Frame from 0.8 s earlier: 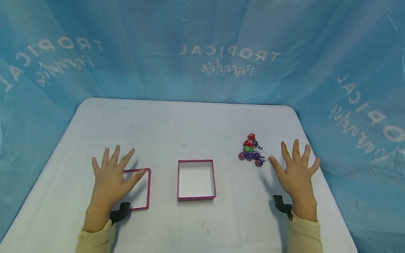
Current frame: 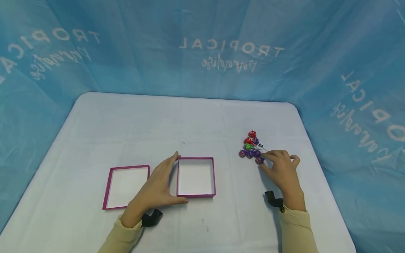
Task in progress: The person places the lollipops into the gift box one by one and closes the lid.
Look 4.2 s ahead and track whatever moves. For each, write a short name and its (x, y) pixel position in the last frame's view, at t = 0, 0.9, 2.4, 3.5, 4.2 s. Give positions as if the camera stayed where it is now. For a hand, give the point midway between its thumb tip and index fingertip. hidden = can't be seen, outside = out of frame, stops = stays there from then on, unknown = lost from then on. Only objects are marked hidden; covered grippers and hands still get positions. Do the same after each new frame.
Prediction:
purple lollipop: (259, 160) (259, 160) (234, 157) (205, 169) (188, 182)
right hand: (262, 161) (261, 162) (234, 159) (205, 170) (189, 185)

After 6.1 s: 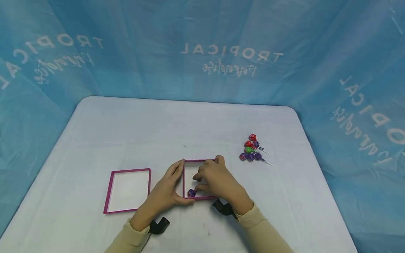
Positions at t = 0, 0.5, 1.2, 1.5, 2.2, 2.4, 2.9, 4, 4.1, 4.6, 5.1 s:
right hand: (196, 185) (215, 163) (264, 151) (267, 153) (263, 156) (262, 157) (261, 157) (259, 159) (259, 159) (260, 158) (257, 155)

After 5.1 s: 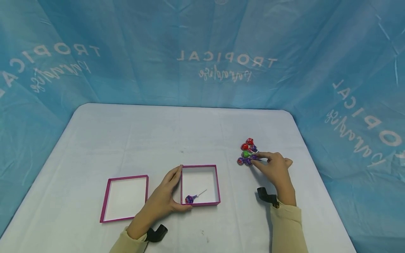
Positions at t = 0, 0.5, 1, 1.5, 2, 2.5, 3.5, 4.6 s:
purple lollipop: (253, 158) (233, 158) (220, 162) (205, 169) (193, 179) (191, 182) (190, 184) (192, 187)
right hand: (254, 159) (234, 160) (220, 164) (205, 172) (193, 181) (191, 184) stops

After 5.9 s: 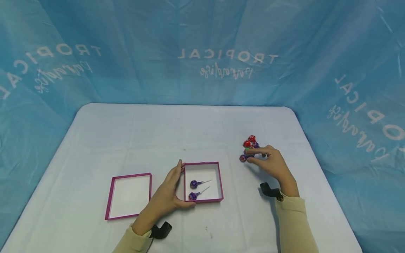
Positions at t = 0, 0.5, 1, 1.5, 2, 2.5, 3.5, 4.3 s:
purple lollipop: (250, 157) (250, 157) (251, 158) (250, 158) (250, 159) (243, 158) (214, 164) (199, 173)
right hand: (248, 157) (253, 158) (254, 160) (252, 160) (252, 160) (245, 160) (216, 166) (200, 176)

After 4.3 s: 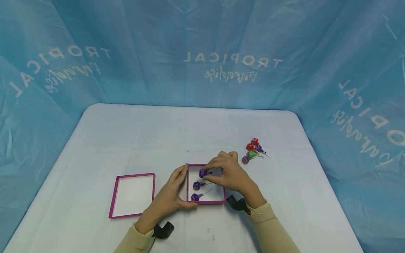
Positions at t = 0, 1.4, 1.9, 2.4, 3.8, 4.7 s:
purple lollipop: (203, 174) (198, 180) stops
right hand: (204, 177) (199, 182) (199, 182) (200, 181) (246, 159) (247, 160)

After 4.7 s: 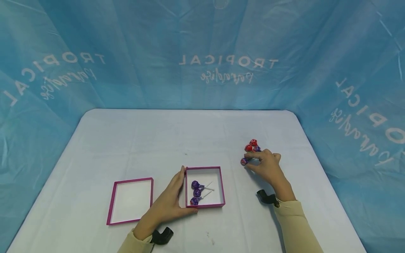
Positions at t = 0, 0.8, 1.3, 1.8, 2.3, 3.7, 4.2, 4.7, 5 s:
purple lollipop with reddish top: (244, 162) (244, 161) (240, 159) (227, 160) (219, 161) (197, 176) stops
right hand: (246, 162) (244, 162) (241, 161) (228, 161) (219, 164) (197, 177) stops

